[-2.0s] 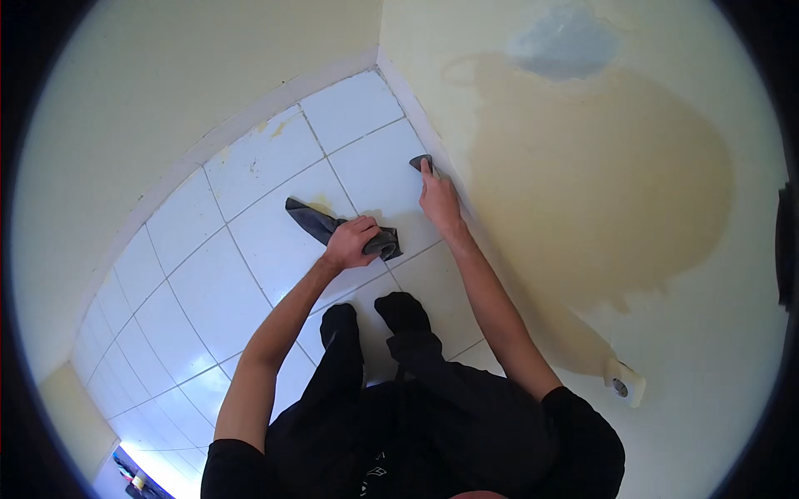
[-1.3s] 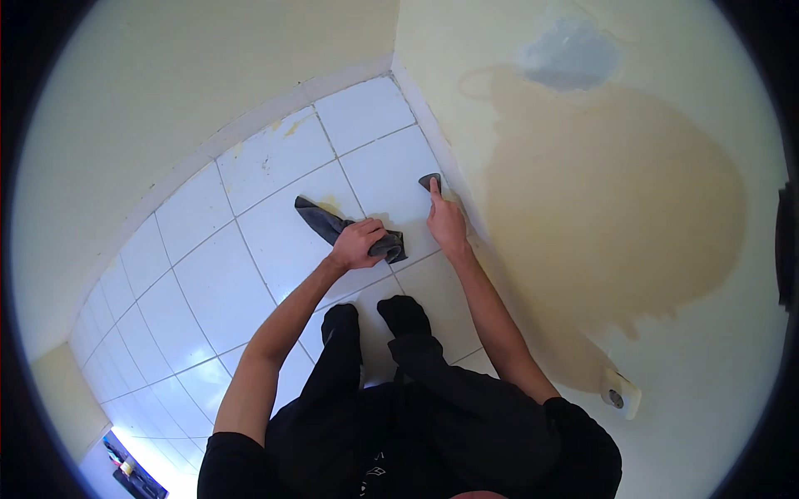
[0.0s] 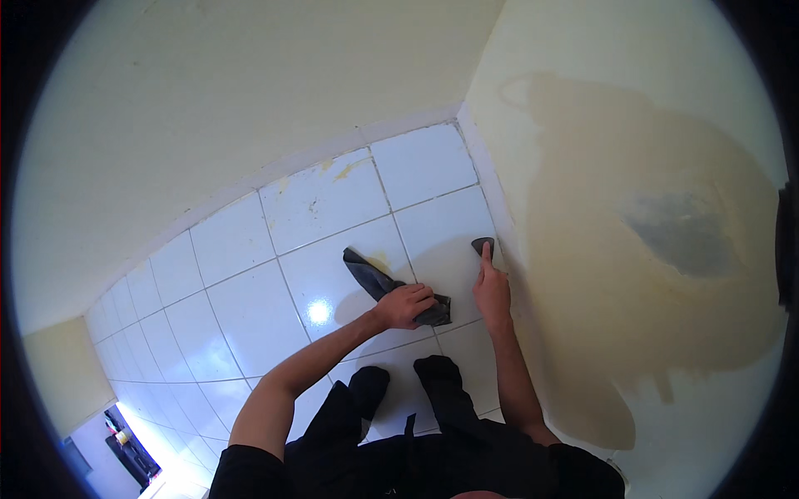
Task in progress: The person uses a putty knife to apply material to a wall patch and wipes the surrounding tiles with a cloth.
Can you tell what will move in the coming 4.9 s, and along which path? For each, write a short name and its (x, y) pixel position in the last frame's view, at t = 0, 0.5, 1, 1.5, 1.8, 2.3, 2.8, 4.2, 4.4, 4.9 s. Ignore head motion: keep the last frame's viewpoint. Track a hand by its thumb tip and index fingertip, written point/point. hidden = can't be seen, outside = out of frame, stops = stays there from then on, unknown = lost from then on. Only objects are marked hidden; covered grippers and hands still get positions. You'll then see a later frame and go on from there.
right hand: (482, 272)/(488, 244) (486, 274)/(489, 249) (488, 267)/(491, 241) (486, 261)/(488, 239) stops

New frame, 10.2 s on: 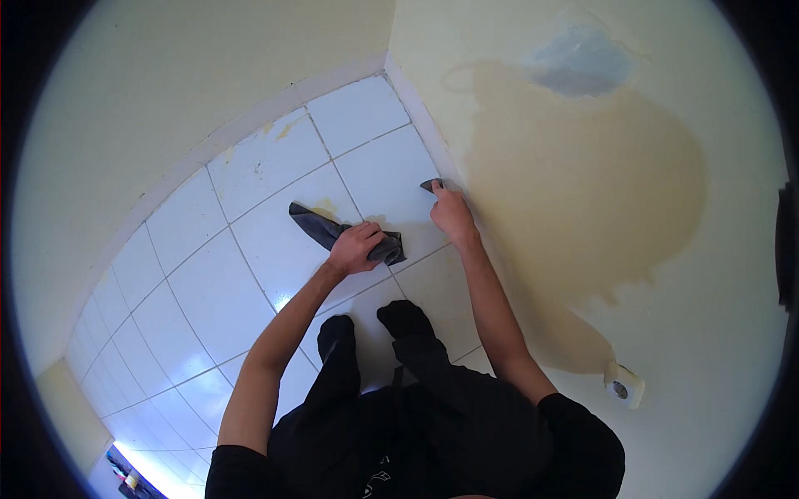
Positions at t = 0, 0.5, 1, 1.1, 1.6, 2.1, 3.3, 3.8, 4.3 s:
dark gray cloth: (332, 235) (332, 235) (331, 235) (332, 234) (331, 234) (332, 234) (380, 207) (367, 145) (425, 268)
putty knife: (434, 190) (434, 192) (433, 183) (435, 185) (432, 183) (427, 174) (442, 233) (440, 237) (450, 251)
left hand: (380, 257)/(384, 239) (380, 256)/(382, 240) (380, 257)/(383, 239) (380, 258)/(384, 240) (379, 258)/(383, 239) (379, 255)/(383, 237) (422, 229)/(431, 210) (365, 166)/(375, 141) (417, 276)/(435, 264)
right hand: (439, 203)/(436, 180) (437, 208)/(437, 184) (439, 200)/(436, 177) (437, 199)/(436, 175) (435, 197)/(433, 174) (430, 190)/(430, 169) (446, 252)/(444, 222) (447, 255)/(442, 226) (451, 267)/(452, 238)

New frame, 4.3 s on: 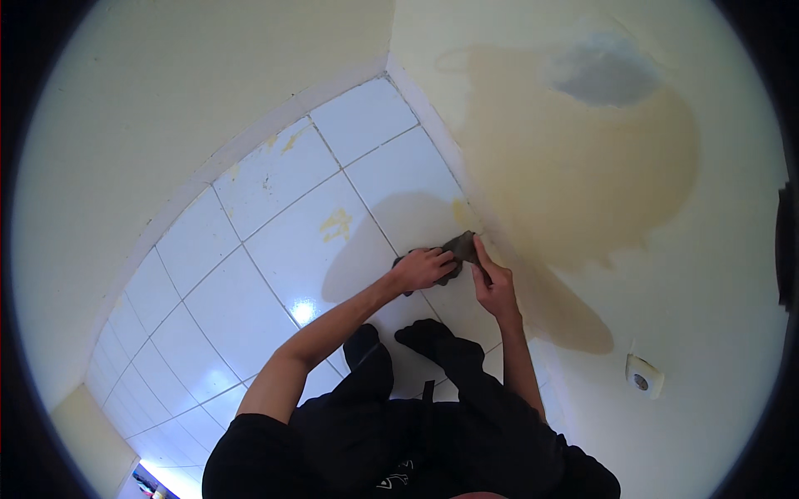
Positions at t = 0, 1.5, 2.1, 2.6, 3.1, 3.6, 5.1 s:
dark gray cloth: (444, 269) (402, 134) (446, 268) (380, 223) (354, 202) (459, 300) (419, 256)
putty knife: (471, 253) (461, 308) (448, 345) (433, 281) (455, 288) (459, 338) (472, 250)
left hand: (438, 277)/(454, 265) (407, 147)/(401, 118) (421, 291)/(453, 275) (376, 240)/(383, 207) (358, 213)/(349, 182) (441, 315)/(473, 300) (407, 275)/(432, 253)
right hand: (472, 268)/(472, 241) (467, 316)/(468, 313) (456, 350)/(451, 348) (436, 286)/(439, 291) (458, 295)/(462, 297) (468, 341)/(467, 344) (477, 273)/(472, 251)

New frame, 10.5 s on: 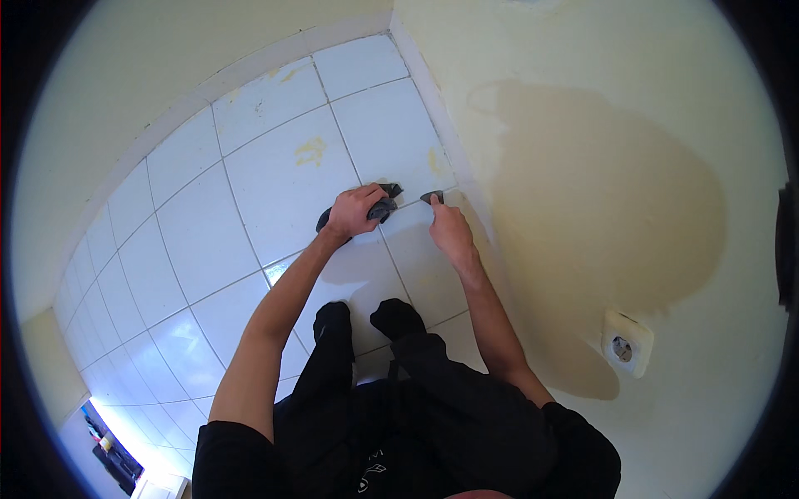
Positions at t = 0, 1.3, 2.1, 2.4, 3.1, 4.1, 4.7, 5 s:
dark gray cloth: (378, 205) (372, 69) (306, 241) (232, 190) (245, 209) (101, 269) (120, 266) (210, 244)
putty knife: (434, 202) (434, 213) (438, 208) (435, 206) (435, 214) (404, 224) (260, 179) (245, 149)
left hand: (377, 214)/(384, 198) (366, 45)/(353, 32) (309, 244)/(320, 241) (224, 188)/(226, 178) (242, 219)/(248, 183) (84, 260)/(81, 238) (80, 247)/(89, 237) (107, 224)/(125, 202)
right hand: (438, 218)/(437, 195) (437, 237)/(435, 209) (442, 226)/(439, 204) (440, 220)/(436, 201) (439, 228)/(442, 199) (419, 235)/(414, 208) (251, 203)/(264, 196) (238, 182)/(206, 142)

